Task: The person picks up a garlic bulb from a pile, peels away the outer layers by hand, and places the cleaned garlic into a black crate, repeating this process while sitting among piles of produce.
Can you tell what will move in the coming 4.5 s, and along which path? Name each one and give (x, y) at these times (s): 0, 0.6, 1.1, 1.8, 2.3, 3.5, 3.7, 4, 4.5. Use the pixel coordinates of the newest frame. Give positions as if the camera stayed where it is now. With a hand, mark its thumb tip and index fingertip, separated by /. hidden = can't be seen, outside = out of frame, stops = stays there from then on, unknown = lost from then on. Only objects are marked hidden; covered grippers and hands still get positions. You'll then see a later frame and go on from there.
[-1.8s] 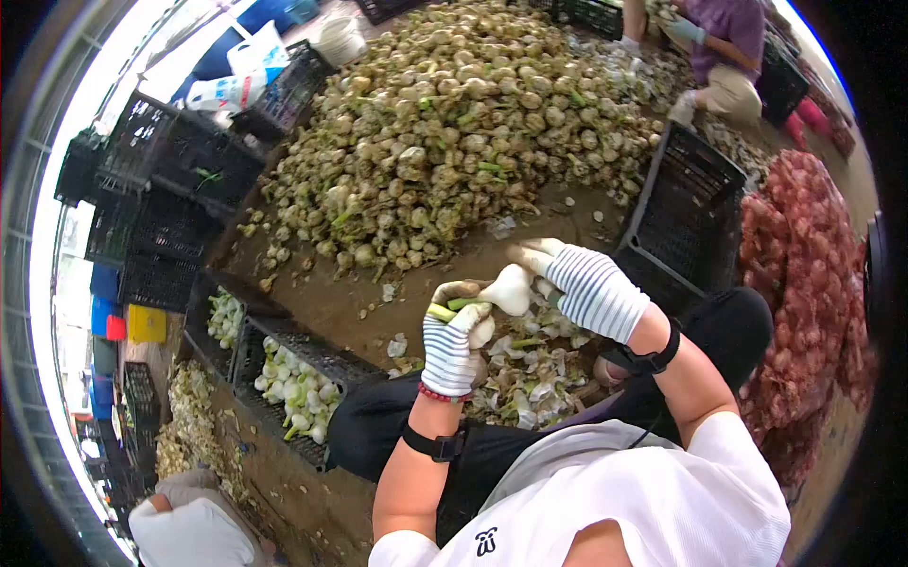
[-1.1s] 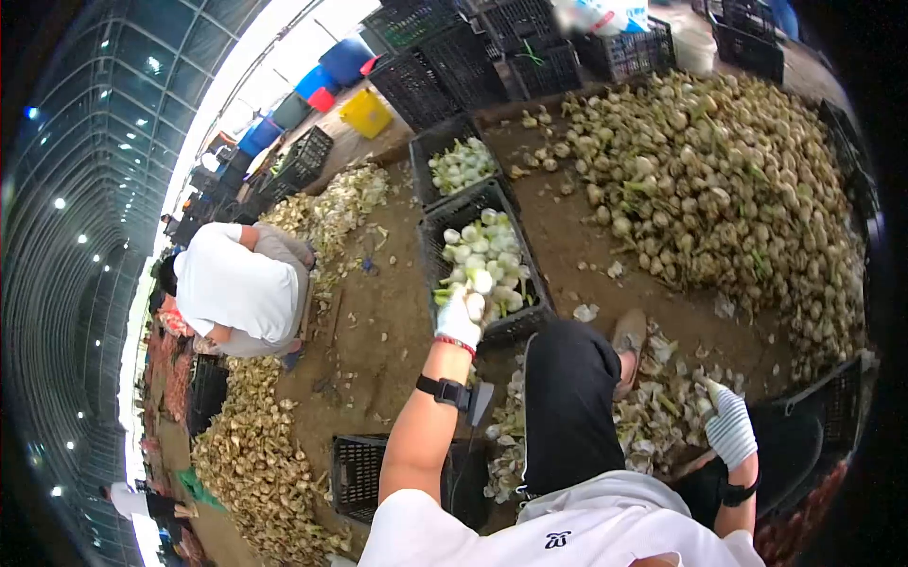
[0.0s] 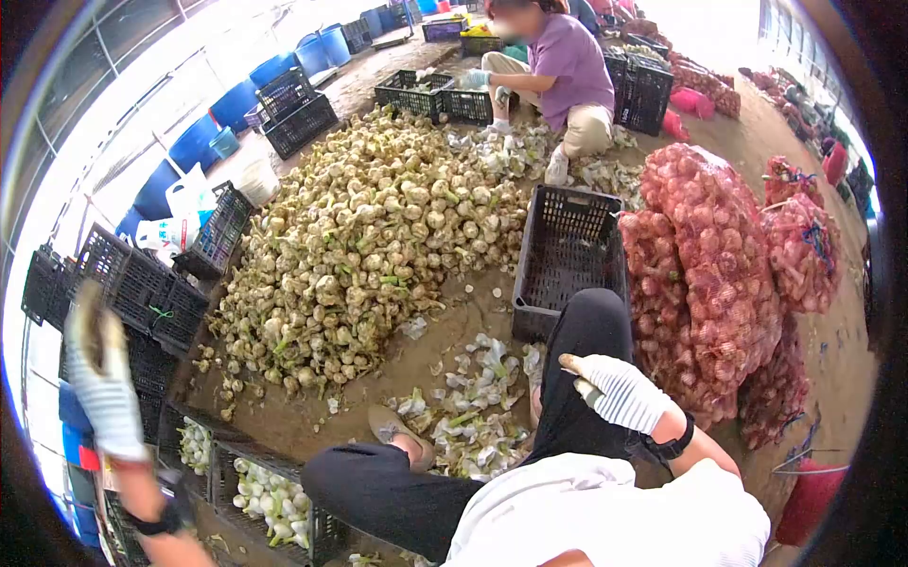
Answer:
heap of garlic peels: (474, 411) (470, 419) (429, 428) (386, 356) (412, 435) (411, 440) (444, 417) hidden hidden
left hand: (105, 319)/(92, 288) (309, 364)/(299, 338) (329, 348)/(325, 345) (332, 379)/(333, 368) (343, 391)/(340, 375) (387, 353)/(387, 340) (398, 362)/(401, 348) (413, 359)/(413, 340) (383, 363)/(381, 352)
right hand: (585, 381)/(567, 365) (452, 352)/(456, 341) (456, 431)/(455, 419) (497, 368)/(497, 362) (441, 504)/(444, 503) (433, 492)/(429, 499) (451, 403)/(448, 400) (487, 314)/(490, 309) (407, 474)/(383, 443)

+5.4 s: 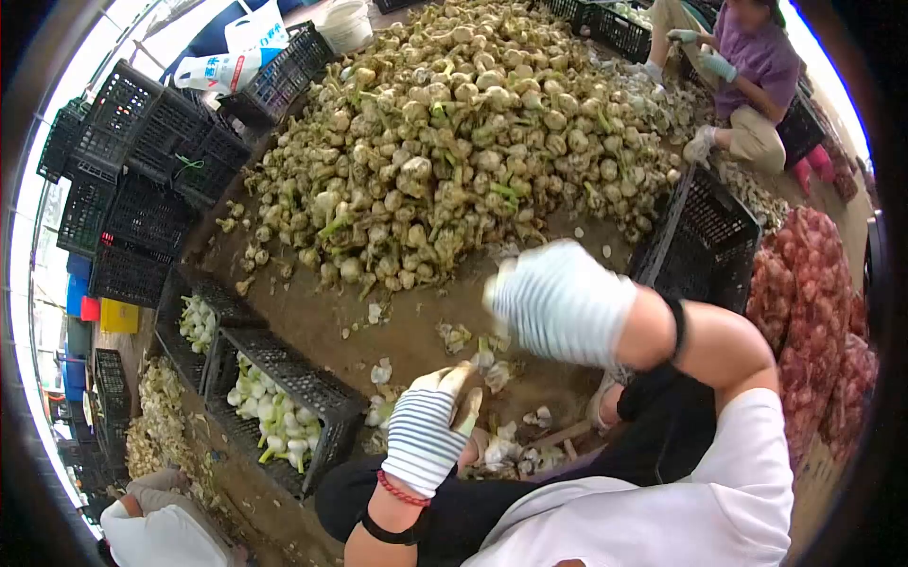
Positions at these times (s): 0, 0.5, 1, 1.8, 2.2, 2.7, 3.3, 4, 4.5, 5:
garlic bulb with green stem: hidden hidden (515, 209) (525, 271) (511, 317) (478, 321) (501, 336) (505, 337) (503, 327) (503, 327)
left hand: (475, 396)/(467, 368) (484, 308)/(479, 284) (520, 232)/(496, 195) (538, 296)/(506, 247) (480, 320)/(501, 291) (471, 306)/(462, 296) (490, 357)/(489, 338) (465, 353)/(460, 340) (475, 343)/(476, 342) (472, 346)/(473, 345)
right hand: (523, 319)/(532, 311) (501, 161)/(484, 152) (538, 216)/(526, 195) (561, 249)/(541, 235) (559, 310)/(540, 295) (528, 313)/(512, 308) (525, 339)/(525, 318) (570, 341)/(565, 305) (535, 340)/(529, 324) (529, 348)/(528, 325)

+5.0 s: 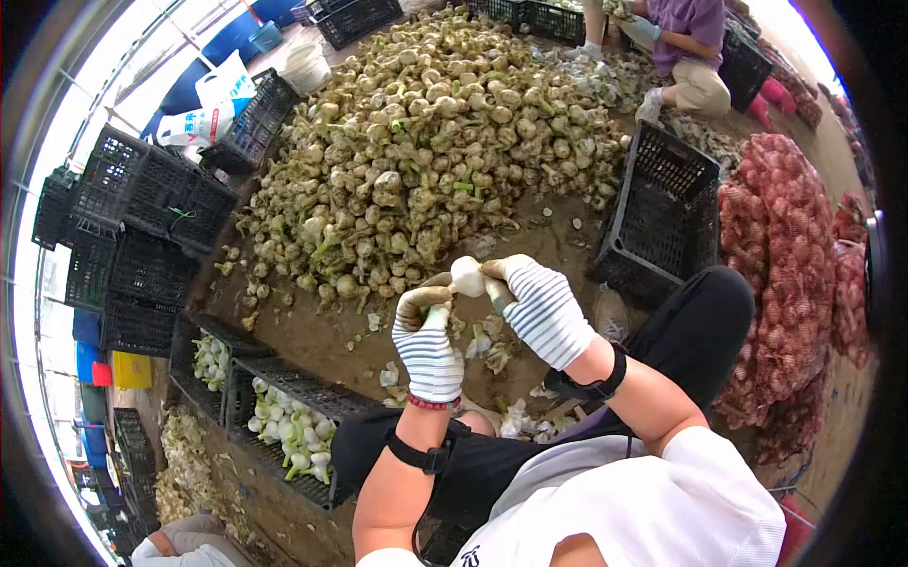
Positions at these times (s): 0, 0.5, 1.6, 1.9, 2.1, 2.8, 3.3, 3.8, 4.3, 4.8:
garlic bulb with green stem: (467, 276) (447, 322) hidden hidden hidden hidden hidden hidden hidden hidden
large garlic bulb: hidden hidden hidden hidden hidden hidden (440, 102) (447, 119) (479, 199) (485, 330)
left hand: (445, 297)/(444, 294) (419, 338)/(414, 332) outside outside outside (334, 420)/(320, 366) (387, 236)/(392, 226) (382, 222)/(385, 212) (84, 191)/(97, 186) (517, 348)/(463, 295)
right hand: (494, 291)/(489, 271) (493, 307)/(466, 281) (550, 402)/(534, 382) (655, 369)/(640, 349) (719, 364)/(711, 345) (553, 245)/(524, 222) (446, 131)/(443, 117) (470, 115)/(466, 102) (514, 168)/(505, 154) (550, 272)/(499, 256)

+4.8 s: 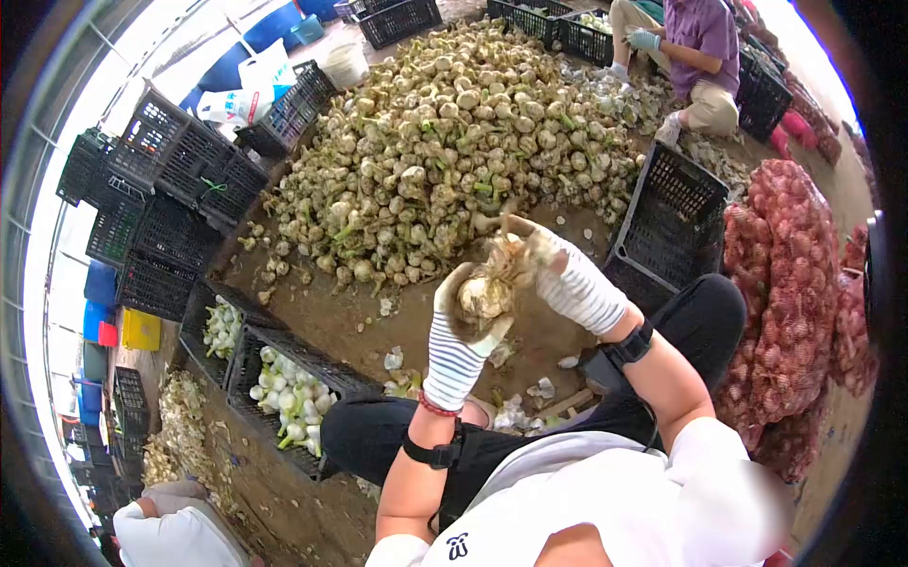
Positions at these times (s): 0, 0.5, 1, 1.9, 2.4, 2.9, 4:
large garlic bulb: (484, 295) (496, 307) (509, 294) (494, 312) (511, 321) (502, 303) (435, 309)
left hand: (511, 317)/(468, 266) (517, 324)/(482, 287) (523, 315)/(498, 274) (461, 282)/(452, 281) (498, 322)/(497, 318) (486, 321)/(483, 308) (410, 333)/(411, 324)
right hand: (541, 244)/(502, 234) (611, 240)/(610, 235) (522, 276)/(512, 261) (532, 318)/(515, 317) (552, 311)/(537, 304) (535, 305)/(533, 292) (487, 318)/(483, 310)

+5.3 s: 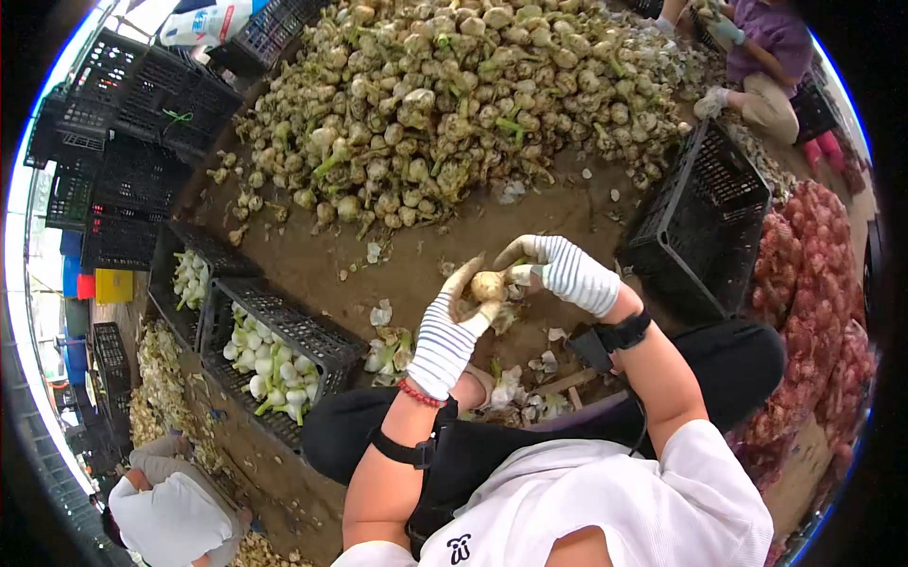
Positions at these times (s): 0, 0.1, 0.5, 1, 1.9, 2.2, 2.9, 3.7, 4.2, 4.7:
small garlic bulb with green stem: (488, 286) (493, 282) (522, 299) (506, 297) (519, 313) (527, 309) (538, 322) (500, 321) (145, 296) hidden
left hand: (497, 299)/(479, 261) (509, 305)/(483, 260) (536, 323)/(506, 275) (516, 321)/(499, 273) (499, 305)/(500, 297) (511, 310)/(506, 298) (511, 325)/(515, 310) (455, 322)/(465, 301) (154, 321)/(163, 314) (372, 262)/(386, 243)
right hand: (513, 274)/(499, 265) (525, 263)/(506, 250) (545, 282)/(523, 266) (529, 284)/(514, 271) (563, 314)/(549, 306) (567, 305)/(570, 280) (579, 267)/(581, 254) (579, 317)/(579, 298) (525, 317)/(519, 302) (524, 196)/(522, 185)

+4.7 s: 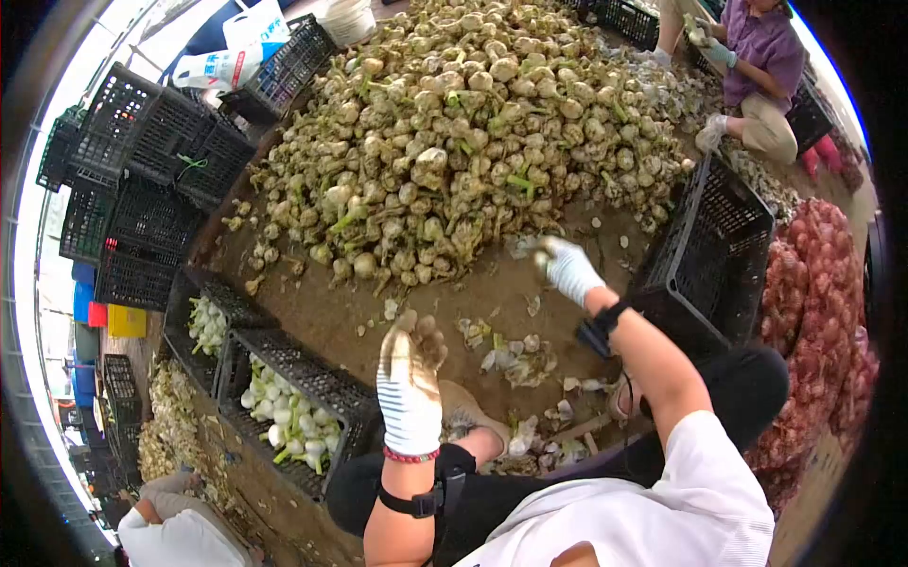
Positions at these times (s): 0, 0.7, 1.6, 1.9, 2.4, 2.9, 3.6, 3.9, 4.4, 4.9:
garlic bulb with green stem: hidden (452, 207) (547, 362) (540, 364) (533, 361) (534, 362) (541, 349) (548, 347) (538, 351) (538, 362)
left hand: (396, 337)/(409, 316) (431, 313)/(425, 293) (560, 391)/(528, 338) (554, 391)/(523, 339) (547, 389)/(517, 332) (544, 389)/(510, 338) (517, 352)/(526, 322) (545, 366)/(520, 326) (526, 366)/(513, 329) (514, 369)/(523, 337)
right hand: (538, 257)/(535, 245) (486, 209)/(475, 196) (609, 373)/(594, 325) (561, 356)/(541, 326) (566, 367)/(549, 344) (572, 376)/(550, 350) (573, 360)/(564, 332) (575, 336)/(559, 314) (576, 353)/(559, 328) (571, 373)/(557, 348)

